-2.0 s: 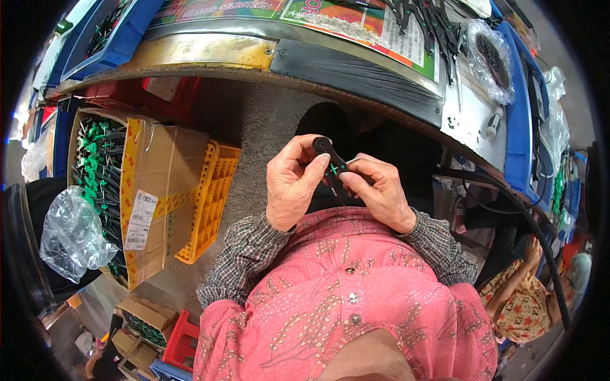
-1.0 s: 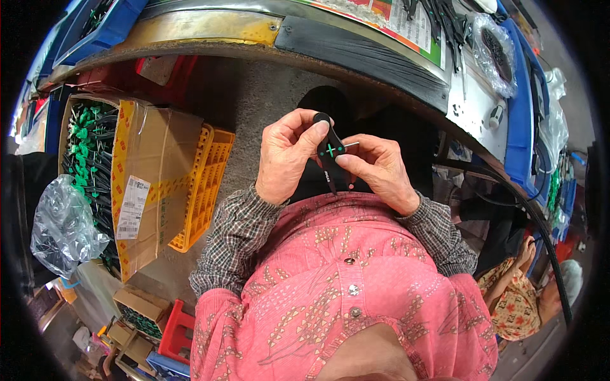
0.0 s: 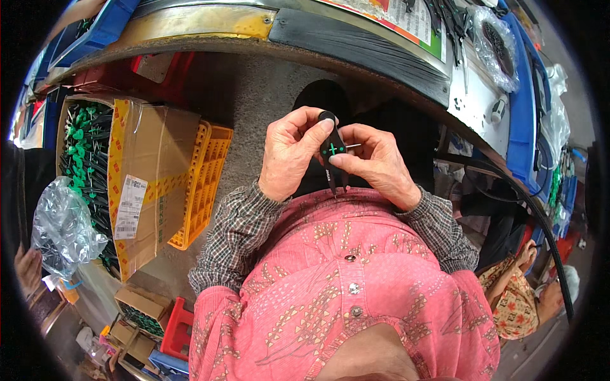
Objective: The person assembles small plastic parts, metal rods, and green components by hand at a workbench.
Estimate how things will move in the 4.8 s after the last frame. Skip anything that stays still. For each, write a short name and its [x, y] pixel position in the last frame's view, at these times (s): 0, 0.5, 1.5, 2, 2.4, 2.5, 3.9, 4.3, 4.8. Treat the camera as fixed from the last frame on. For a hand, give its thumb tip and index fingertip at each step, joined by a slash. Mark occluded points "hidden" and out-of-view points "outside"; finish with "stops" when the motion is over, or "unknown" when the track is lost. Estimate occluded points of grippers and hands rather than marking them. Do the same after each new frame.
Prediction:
black drawing compass with green adjusting wheel: [332, 149] [333, 151] [334, 146] [338, 148] [336, 157] [336, 157] [347, 161] [349, 154] [352, 151]
left hand: [328, 125]/[334, 121] [329, 127]/[335, 125] [331, 157]/[329, 147] [334, 158]/[330, 147] [323, 172]/[322, 158] [322, 172]/[321, 159] [328, 172]/[326, 158] [332, 168]/[326, 155] [337, 168]/[331, 156]
right hand: [336, 152]/[332, 143] [334, 160]/[331, 146] [338, 162]/[336, 156] [344, 161]/[340, 156] [352, 172]/[348, 164] [353, 172]/[348, 164] [345, 174]/[345, 156] [350, 161]/[346, 156] [353, 182]/[347, 159]

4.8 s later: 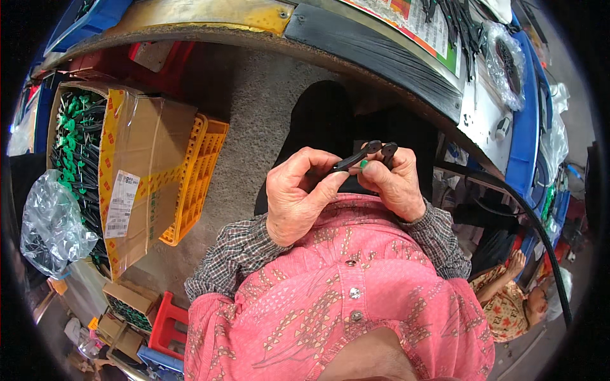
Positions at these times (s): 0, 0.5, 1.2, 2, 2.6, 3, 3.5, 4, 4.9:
left hand: [344, 178]/[339, 165] [341, 174]/[336, 163] [340, 175]/[333, 164] [340, 181]/[333, 169] [348, 178]/[342, 164] [349, 171]/[344, 157] [349, 165]/[344, 153] [348, 165]/[343, 151] [352, 172]/[352, 156]
right hand: [359, 192]/[354, 168] [354, 169]/[350, 158] [354, 173]/[353, 159] [356, 179]/[356, 163] [368, 174]/[358, 171] [365, 173]/[358, 164] [364, 167]/[356, 162] [364, 166]/[357, 157] [355, 170]/[352, 167]

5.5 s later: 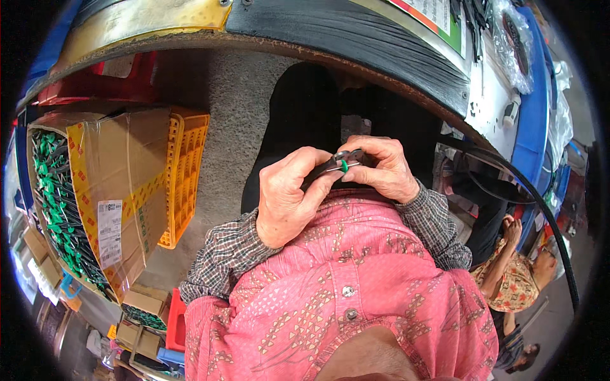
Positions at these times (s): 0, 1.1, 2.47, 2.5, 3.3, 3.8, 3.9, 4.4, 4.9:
black drawing compass with green adjusting wheel: [341, 164] [338, 171] [352, 184] [351, 184] [369, 188] [370, 180] [370, 180] [373, 186] [371, 178]
left hand: [332, 174]/[330, 161] [330, 182]/[334, 167] [333, 197]/[340, 183] [333, 197]/[340, 184] [346, 200]/[349, 188] [350, 192]/[352, 179] [350, 193]/[352, 180] [365, 202]/[367, 176] [354, 192]/[345, 181]
right hand: [342, 178]/[337, 160] [340, 183]/[334, 169] [375, 180]/[362, 162] [374, 180]/[363, 161] [389, 189]/[386, 174] [387, 182]/[384, 169] [389, 176]/[382, 167] [376, 187]/[377, 180] [379, 175]/[377, 173]

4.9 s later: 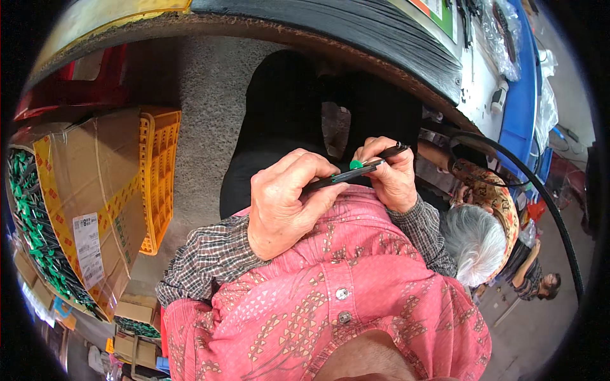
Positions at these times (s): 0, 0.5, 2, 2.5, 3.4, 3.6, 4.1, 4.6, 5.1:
black drawing compass with green adjusting wheel: [357, 170] [350, 163] [340, 168] [335, 172] [356, 188] [364, 189] [367, 178] stops
left hand: [340, 185]/[331, 174] [336, 178]/[328, 168] [329, 180]/[331, 165] [326, 184]/[327, 170] [343, 203]/[338, 185] [350, 202]/[345, 185] [354, 192]/[351, 177] [357, 185]/[356, 169] [355, 182]/[355, 168]
right hand: [365, 165]/[362, 162] [360, 159]/[354, 156] [368, 168]/[370, 154] [355, 177]/[354, 173] [385, 190]/[382, 176] [389, 190]/[384, 175] [386, 183]/[384, 167] [379, 182]/[383, 166] [376, 183]/[384, 167]

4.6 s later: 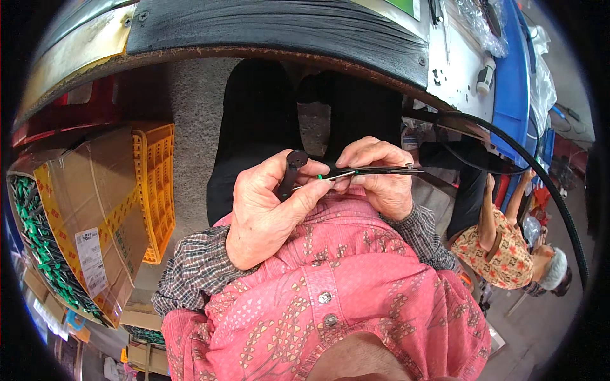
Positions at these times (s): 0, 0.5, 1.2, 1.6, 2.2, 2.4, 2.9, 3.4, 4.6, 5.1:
black drawing compass with green adjusting wheel: [337, 173] [337, 173] [336, 173] [331, 175] [336, 177] [334, 176] [323, 175] [316, 170] [311, 150] [318, 147]
left hand: [324, 187]/[324, 169] [323, 183]/[323, 168] [324, 182]/[322, 167] [320, 185]/[318, 169] [310, 193]/[320, 179] [311, 192]/[318, 179] [310, 187]/[313, 172] [309, 184]/[308, 166] [302, 155]/[312, 119] [315, 159]/[315, 110]
right hand: [352, 181]/[354, 164] [350, 182]/[355, 164] [345, 179]/[349, 161] [347, 173]/[345, 166] [341, 175]/[341, 174] [339, 178]/[339, 168] [343, 174]/[342, 141] [345, 164]/[333, 146] [303, 203]/[334, 109] [303, 201]/[353, 94]

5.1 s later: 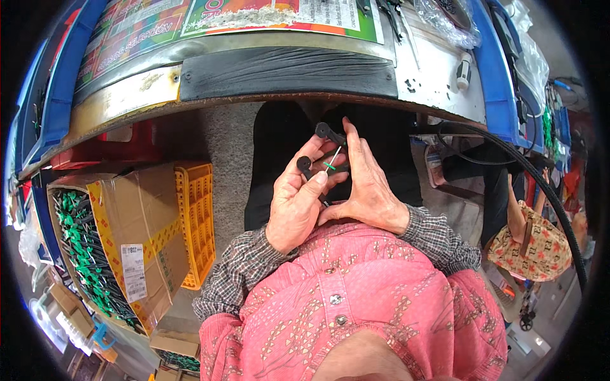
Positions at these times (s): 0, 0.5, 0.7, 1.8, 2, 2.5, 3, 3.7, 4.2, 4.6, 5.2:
black drawing compass with green adjusting wheel: [328, 165] [331, 163] [331, 164] [324, 168] [324, 168] [321, 171] [319, 176] [322, 166] [315, 174] stops
left hand: [325, 173]/[322, 136] [328, 180]/[315, 121] [327, 176]/[312, 111] [306, 152]/[310, 124] [299, 149]/[310, 128] [281, 147]/[307, 139] [269, 143]/[303, 152] [309, 169]/[303, 152] [305, 167]/[306, 151] [307, 168]/[309, 153] [302, 162]/[310, 151]
right hand: [323, 213]/[350, 118] [332, 192]/[348, 127] [331, 194]/[344, 129] [332, 198]/[332, 145] [333, 197]/[331, 146] [331, 197]/[328, 153] [330, 192]/[328, 168] [326, 188]/[330, 167] [330, 182]/[324, 179] [329, 182]/[323, 184] [326, 184]/[320, 185]

